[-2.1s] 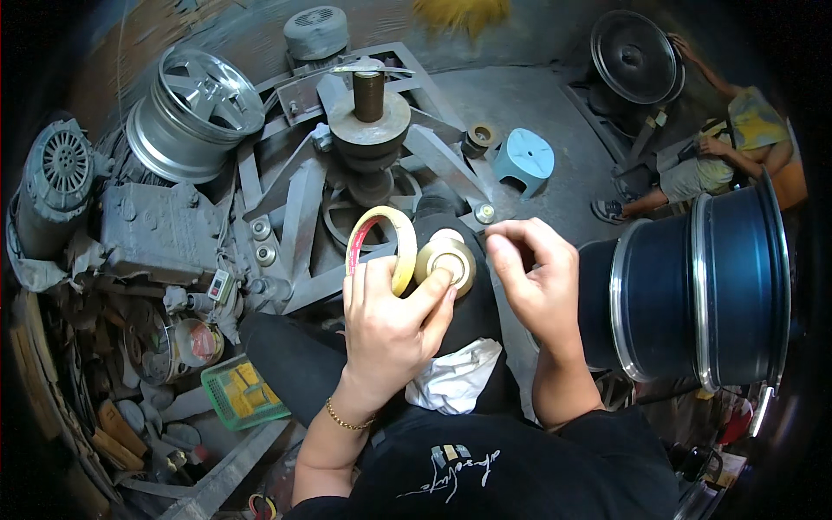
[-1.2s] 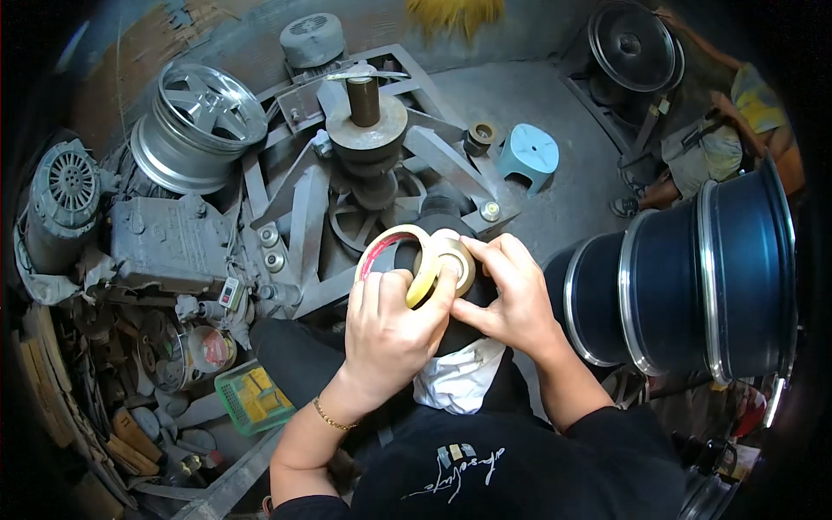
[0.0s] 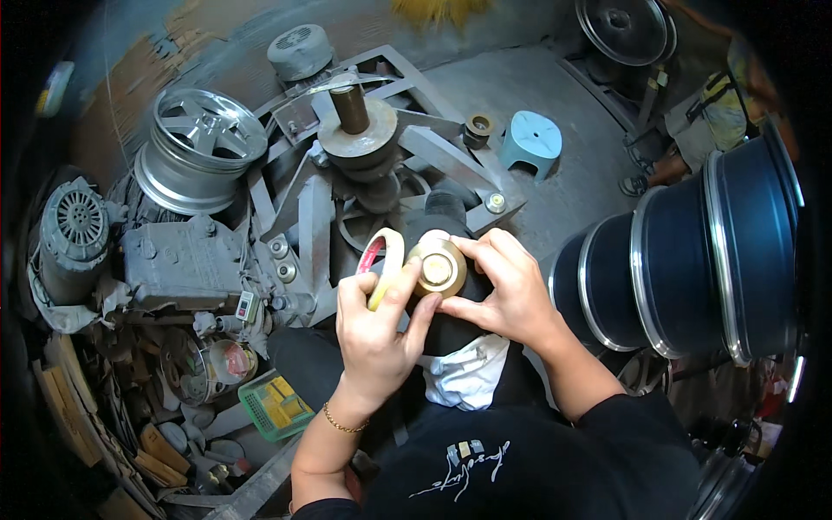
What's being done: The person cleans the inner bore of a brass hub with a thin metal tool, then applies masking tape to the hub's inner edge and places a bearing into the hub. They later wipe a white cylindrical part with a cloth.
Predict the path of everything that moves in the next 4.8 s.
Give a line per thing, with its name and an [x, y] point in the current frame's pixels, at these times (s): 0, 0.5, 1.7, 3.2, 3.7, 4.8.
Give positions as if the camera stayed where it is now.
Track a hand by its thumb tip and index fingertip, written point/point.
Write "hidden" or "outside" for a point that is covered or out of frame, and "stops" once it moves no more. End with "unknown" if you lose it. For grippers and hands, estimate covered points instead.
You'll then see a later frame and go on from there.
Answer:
yellow masking tape roll: [381, 268] [394, 268] [329, 293] [377, 263] [371, 247] [381, 249]
left hand: [433, 300]/[421, 264] [433, 300]/[430, 264] [348, 306]/[307, 281] [448, 305]/[439, 267] [440, 280]/[419, 261] [434, 278]/[416, 262]
right hand: [443, 305]/[460, 245] [443, 306]/[458, 244] [552, 251]/[559, 225] [501, 275]/[504, 255] [452, 302]/[464, 226] [435, 300]/[440, 234]

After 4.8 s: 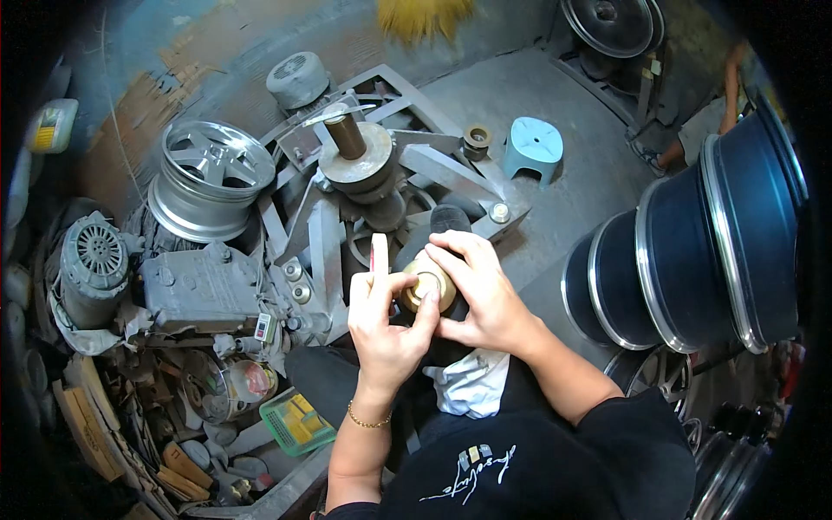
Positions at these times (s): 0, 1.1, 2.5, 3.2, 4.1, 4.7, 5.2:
yellow masking tape roll: [378, 269] [336, 304] [302, 375] [313, 175] [347, 148] stops
brass hub: [426, 286] [429, 307] [500, 214] stops
left hand: [431, 293]/[412, 279] [388, 377]/[337, 326] [294, 376]/[292, 368] [330, 205]/[325, 186] [342, 333]/[336, 331] [276, 326]/[270, 326] [316, 308]/[300, 290]
right hand: [435, 313]/[432, 251] [427, 333]/[447, 260] [495, 213]/[514, 201] [354, 108]/[374, 115] [360, 106]/[370, 125] [487, 198]/[478, 210] [553, 305]/[547, 312]

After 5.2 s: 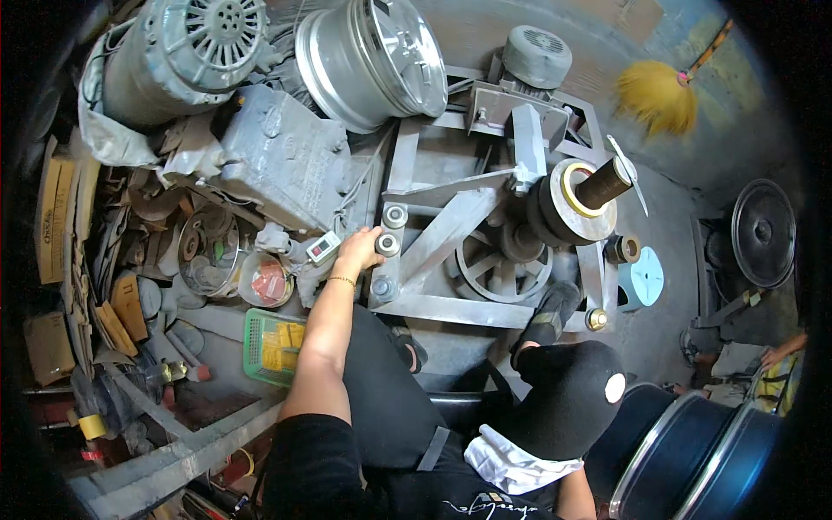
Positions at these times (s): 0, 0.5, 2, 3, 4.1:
white cylindrical hub part: [386, 243] [374, 225] [604, 383] stops
white cloth: [517, 463] [517, 463] [517, 464] [549, 476] [613, 409]
left hand: [382, 262]/[379, 233] [381, 239]/[368, 217] [587, 404]/[611, 353] [561, 458]/[551, 457] [593, 404]/[610, 347]
right hand: [569, 417]/[560, 417] [562, 416]/[554, 416] [555, 466]/[569, 454] [585, 468]/[562, 462] [613, 405]/[617, 379]

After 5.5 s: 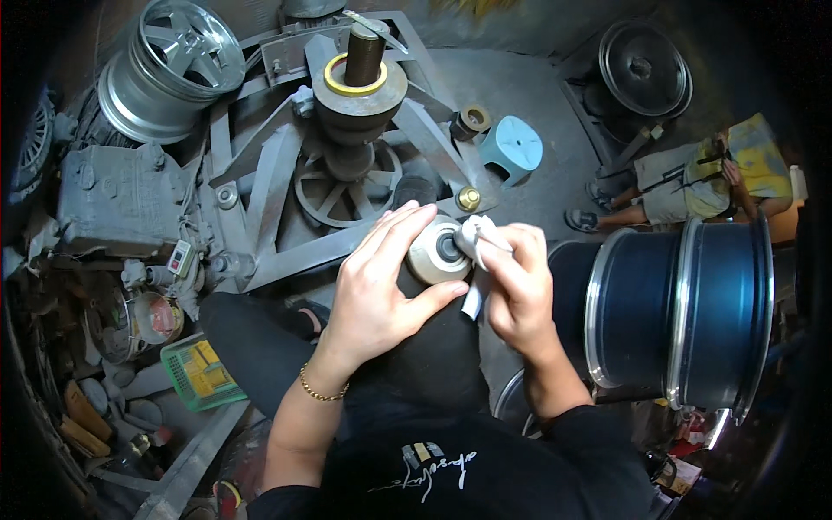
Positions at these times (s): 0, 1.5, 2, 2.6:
white cloth: [481, 253] [459, 236] [479, 253] [509, 331]
left hand: [457, 287]/[432, 211] [449, 286]/[423, 208] [457, 286]/[430, 206] [455, 316]/[421, 210]
right hand: [484, 274]/[469, 239] [472, 254]/[433, 236] [494, 261]/[466, 255] [536, 303]/[506, 294]

